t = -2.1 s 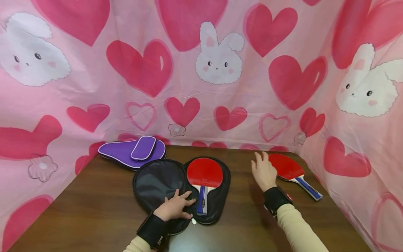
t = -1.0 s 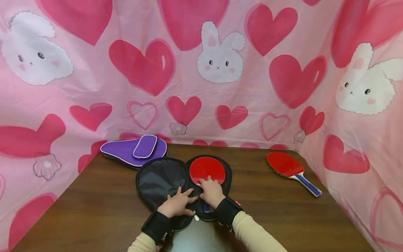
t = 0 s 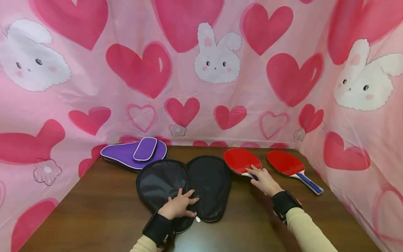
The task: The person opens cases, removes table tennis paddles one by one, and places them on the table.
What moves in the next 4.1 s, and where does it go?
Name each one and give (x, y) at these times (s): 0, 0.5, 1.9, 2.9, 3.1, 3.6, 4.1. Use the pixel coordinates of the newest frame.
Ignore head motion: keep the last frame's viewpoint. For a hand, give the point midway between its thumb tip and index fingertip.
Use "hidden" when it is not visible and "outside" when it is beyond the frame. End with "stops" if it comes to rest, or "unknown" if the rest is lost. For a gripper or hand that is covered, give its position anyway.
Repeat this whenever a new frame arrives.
red table tennis paddle: (245, 165) (252, 167) stops
olive green paddle case with black lining: hidden hidden (186, 190) (201, 184) (206, 180) (211, 182) (211, 183)
right hand: (247, 176) (253, 178) (224, 192) (226, 186) (226, 186) (229, 184) (234, 180)

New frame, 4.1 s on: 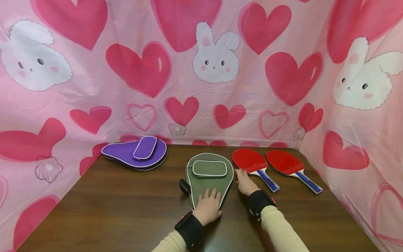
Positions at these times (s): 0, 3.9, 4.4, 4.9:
olive green paddle case with black lining: (209, 181) (108, 201) stops
right hand: (233, 178) (158, 201) (176, 194) (184, 189)

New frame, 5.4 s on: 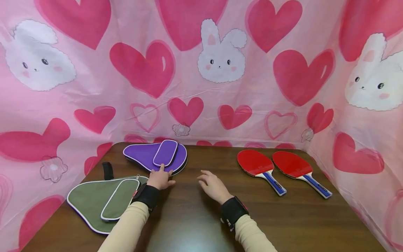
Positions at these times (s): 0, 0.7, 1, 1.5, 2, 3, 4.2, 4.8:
purple paddle case: (157, 155) (181, 164) (189, 167) (200, 171) (207, 176) (211, 180) stops
left hand: (170, 179) (186, 192) (189, 197) (192, 197) (193, 201) (209, 197) stops
right hand: (195, 182) (202, 172) (205, 176) (209, 190) (213, 202) (237, 195) (222, 218) (224, 217)

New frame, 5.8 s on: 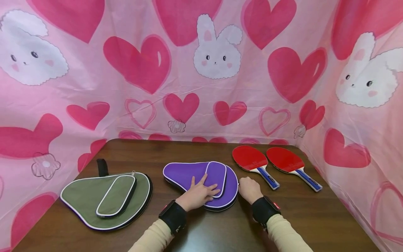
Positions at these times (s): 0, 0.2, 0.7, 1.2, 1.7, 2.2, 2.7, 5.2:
left hand: (215, 198) (214, 198) (214, 197) (209, 194) (189, 184) (190, 190) (190, 190) (202, 204)
right hand: (239, 188) (239, 192) (232, 208) (227, 213) (235, 197) (236, 185) (234, 193) (220, 193)

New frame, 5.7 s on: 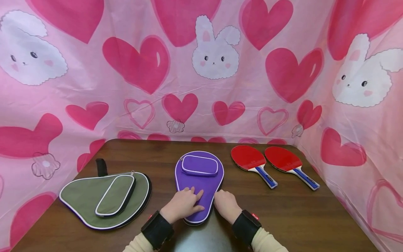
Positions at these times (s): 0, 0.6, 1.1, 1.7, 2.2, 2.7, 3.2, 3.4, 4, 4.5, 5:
purple paddle case: (199, 181) (200, 181) (197, 181) (193, 180) (194, 179) (195, 178) (195, 178) (195, 178) (195, 178) (190, 179) (190, 180)
left hand: (201, 203) (196, 207) (197, 209) (209, 204) (212, 201) (211, 201) (211, 202) (210, 200) (194, 185) (191, 190) (194, 191)
right hand: (215, 201) (212, 208) (213, 203) (220, 189) (225, 194) (227, 205) (225, 216) (224, 215) (226, 210) (231, 194) (234, 188)

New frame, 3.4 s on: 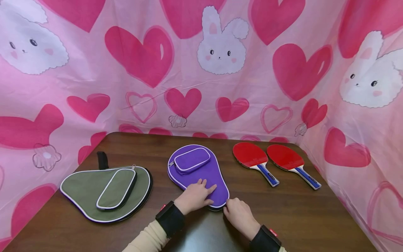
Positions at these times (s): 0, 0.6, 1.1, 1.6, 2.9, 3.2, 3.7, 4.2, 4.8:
left hand: (212, 197) (196, 182) (193, 186) (196, 187) (195, 185) (195, 185) (199, 194) (199, 190) (200, 182)
right hand: (225, 212) (228, 207) (233, 192) (236, 185) (225, 195) (211, 174) (197, 169) (200, 169) (205, 171)

